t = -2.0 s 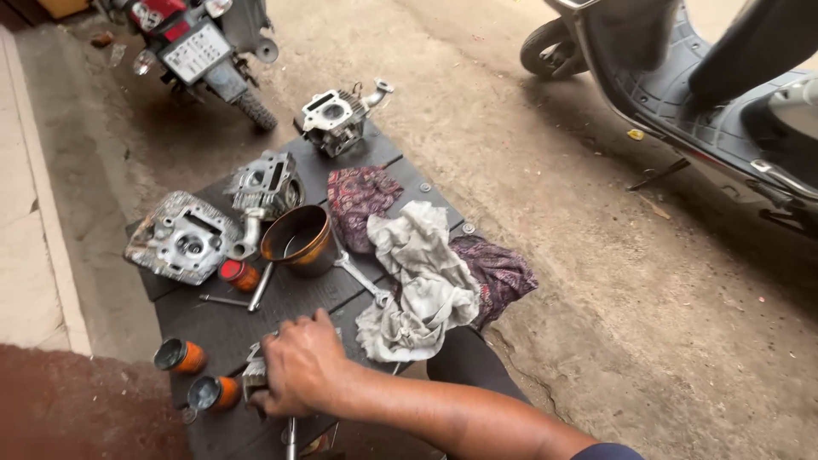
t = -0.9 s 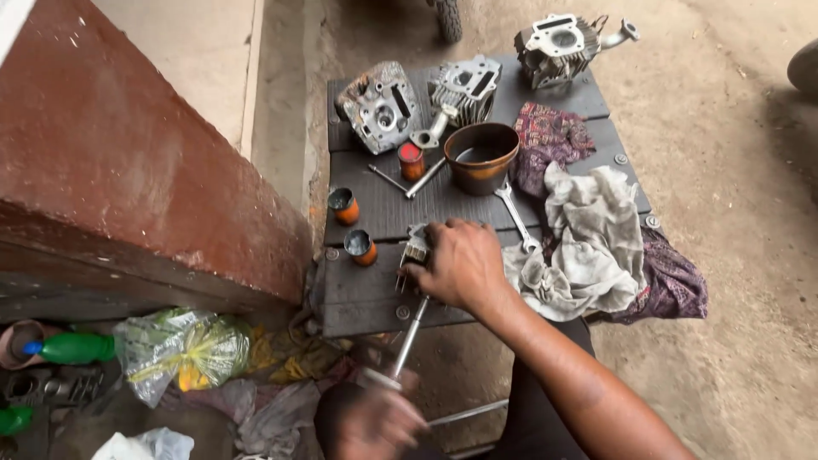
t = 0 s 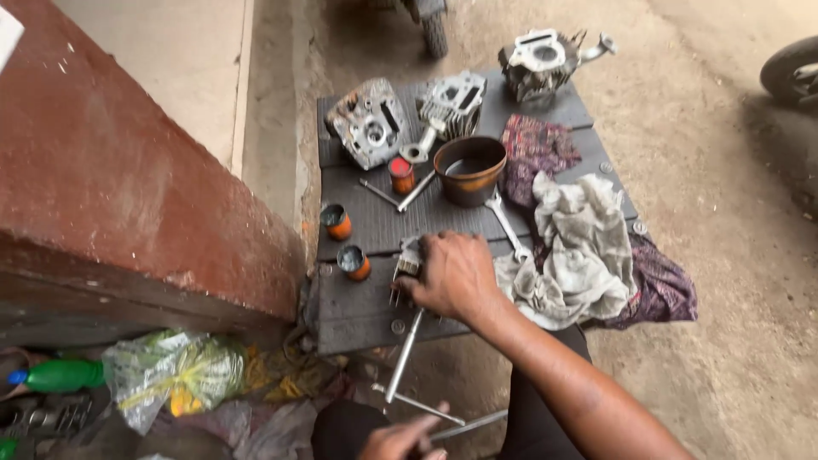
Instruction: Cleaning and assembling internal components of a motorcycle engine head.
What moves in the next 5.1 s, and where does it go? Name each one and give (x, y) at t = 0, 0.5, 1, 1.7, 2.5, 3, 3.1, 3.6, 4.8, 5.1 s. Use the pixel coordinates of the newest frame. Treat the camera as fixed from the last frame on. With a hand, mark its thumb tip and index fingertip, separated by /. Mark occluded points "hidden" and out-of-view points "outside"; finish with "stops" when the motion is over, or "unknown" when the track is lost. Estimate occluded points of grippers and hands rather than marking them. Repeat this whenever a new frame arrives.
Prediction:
long T-handle socket wrench: (404, 355) (408, 352) (410, 347) (412, 346) (418, 349) (418, 340) (413, 343) (421, 346) (403, 352) (400, 352)
left hand: (411, 431)/(416, 405) (367, 405)/(368, 379) (414, 425)/(414, 382) (411, 419)/(413, 391) (391, 389)/(387, 362) (407, 410)/(408, 387) (433, 427)/(436, 407) (410, 412)/(405, 388) (406, 420)/(414, 409) (425, 436)/(433, 396)
right hand: (399, 284)/(431, 250) (402, 284)/(435, 251) (403, 285)/(438, 248) (408, 283)/(439, 244) (411, 302)/(435, 234) (411, 288)/(432, 228) (411, 290)/(429, 231) (416, 301)/(430, 217) (411, 298)/(423, 240) (408, 298)/(423, 244)

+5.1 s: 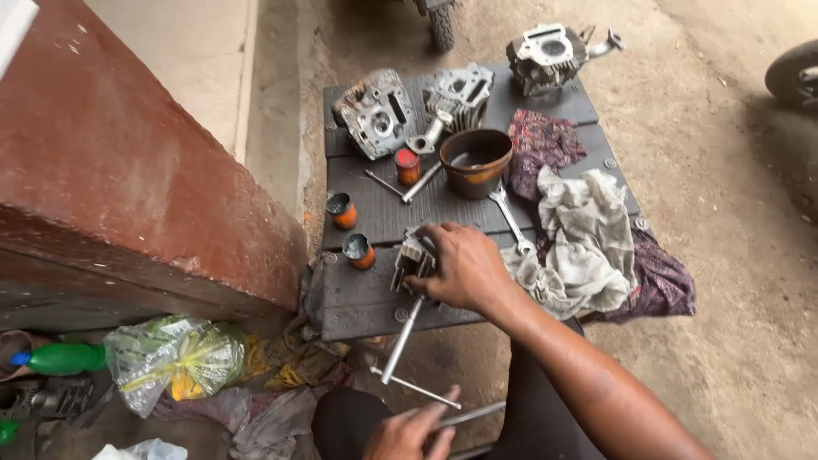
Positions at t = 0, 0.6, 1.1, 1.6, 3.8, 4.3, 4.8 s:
left hand: (427, 421)/(434, 384) (404, 415)/(409, 391) (417, 401)/(419, 378) (364, 385)/(360, 357) unknown

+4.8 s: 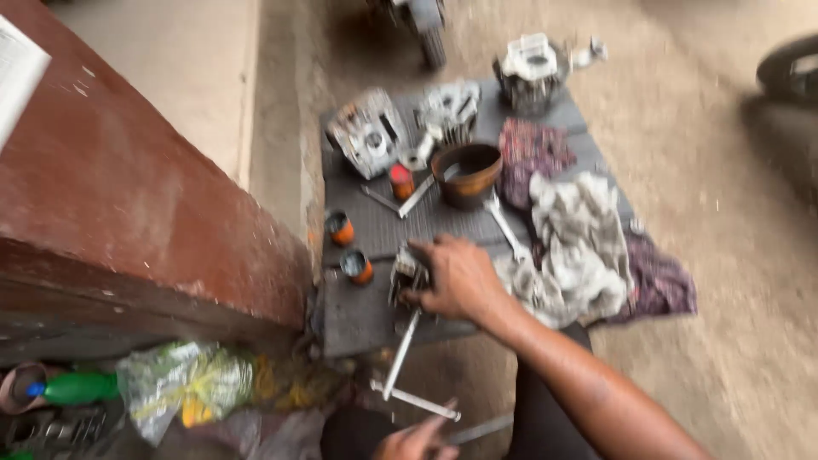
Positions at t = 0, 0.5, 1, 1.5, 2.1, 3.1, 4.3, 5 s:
left hand: (401, 404)/(410, 399) (380, 400)/(379, 385) (412, 423)/(421, 389) (381, 397)/(386, 384) (408, 414)/(407, 379) (392, 403)/(395, 378) (379, 392)/(376, 376) (406, 414)/(407, 383)
right hand: (407, 292)/(414, 233) (409, 290)/(418, 234) (406, 292)/(416, 241) (405, 291)/(415, 233) (404, 287)/(414, 230) (401, 286)/(412, 231) (397, 283)/(412, 211) (401, 287)/(413, 232)

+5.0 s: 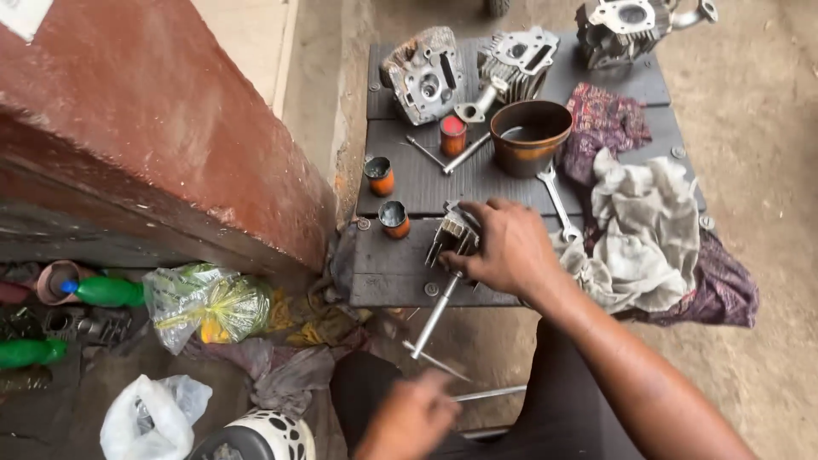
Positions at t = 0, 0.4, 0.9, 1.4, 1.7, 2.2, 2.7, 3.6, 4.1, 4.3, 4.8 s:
long T-handle socket wrench: (435, 317) (432, 311) (433, 306) (433, 309) (433, 311) (429, 301) (433, 311) (437, 304) (437, 313) (437, 303) (439, 316)
left hand: (431, 384)/(435, 353) (447, 396)/(451, 368) (392, 342)/(396, 335) (458, 402)/(456, 386) (453, 403)/(457, 365) (391, 344)/(389, 320) (434, 387)/(439, 355) (420, 358)/(422, 339) (450, 376)/(454, 343) (396, 340)/(403, 312) (454, 386)/(462, 362)
right hand: (445, 256)/(465, 199) (444, 256)/(463, 197) (444, 253)/(466, 194) (447, 253)/(465, 196) (445, 256)/(463, 198) (440, 254)/(461, 197) (444, 254)/(463, 196) (449, 250)/(474, 166) (446, 249)/(467, 180) (447, 251)/(469, 187) (450, 256)/(468, 194)

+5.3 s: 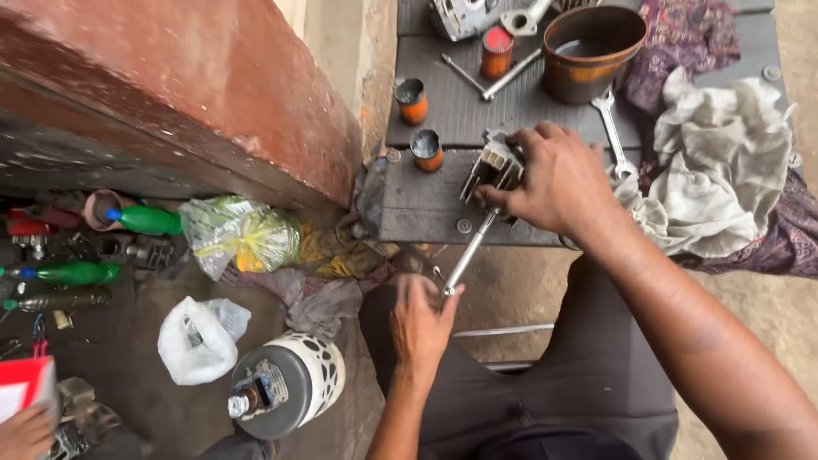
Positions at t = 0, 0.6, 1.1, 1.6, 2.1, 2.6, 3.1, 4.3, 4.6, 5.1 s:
long T-handle socket wrench: (469, 253) (472, 265) (480, 262) (484, 277) (483, 277) (480, 270) (477, 260) (472, 259) (471, 258) (466, 302)
left hand: (461, 294)/(441, 293) (464, 289)/(468, 278) (460, 276)/(486, 280) (482, 303)/(485, 292) (461, 283)/(495, 300) (482, 299)/(492, 295) (497, 318)/(450, 273) (452, 313)/(458, 292) (487, 307)/(479, 292) (448, 317)/(465, 333)
right hand: (484, 195)/(519, 138) (485, 220)/(506, 145) (495, 228)/(506, 149) (492, 232)/(499, 150) (495, 233)/(496, 155) (493, 230)/(494, 154) (485, 213)/(513, 126) (480, 214)/(512, 118) (481, 213)/(511, 128) (490, 215)/(516, 147)

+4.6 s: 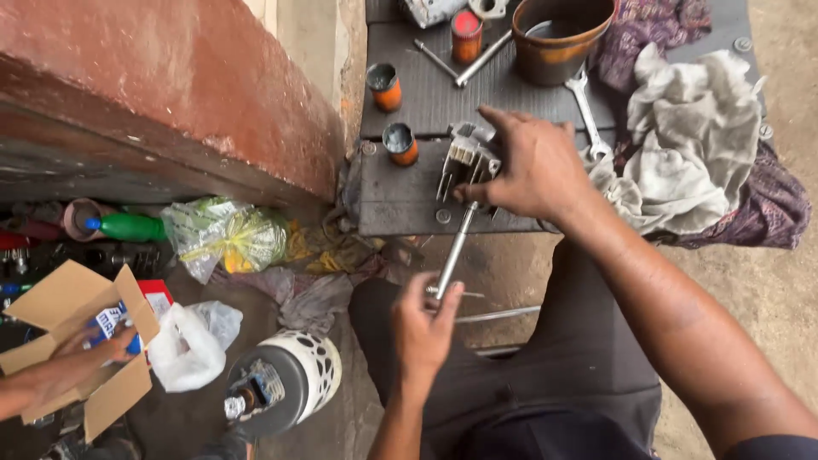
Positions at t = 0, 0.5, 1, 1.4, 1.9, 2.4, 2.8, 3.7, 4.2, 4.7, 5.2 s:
finned cylinder head with black cable: (472, 162) (483, 173) (503, 186) (508, 166) (562, 165) (516, 136) (534, 173) (524, 171) stops
long T-handle socket wrench: (454, 252) (451, 296) (414, 289) (408, 299) (422, 295) (415, 303) (433, 291) (500, 245) (495, 239) (503, 243) (491, 239)
left hand: (471, 300)/(463, 285) (435, 312)/(452, 327) (403, 324)/(427, 330) (398, 331)/(424, 335) (410, 329)/(435, 334) (405, 333)/(431, 340) (423, 326)/(446, 333) (500, 277)/(503, 292) (499, 266)/(491, 281) (509, 269)/(495, 282) (482, 256)/(499, 277)
right hand: (460, 206)/(486, 120) (469, 208)/(491, 138) (440, 218)/(431, 129) (482, 170)/(507, 118) (561, 191)/(586, 100) (517, 187)/(554, 97) (527, 220)/(586, 129) (522, 152)/(541, 104) (503, 157)/(540, 104) (506, 157)/(539, 117) (502, 159)/(534, 123)

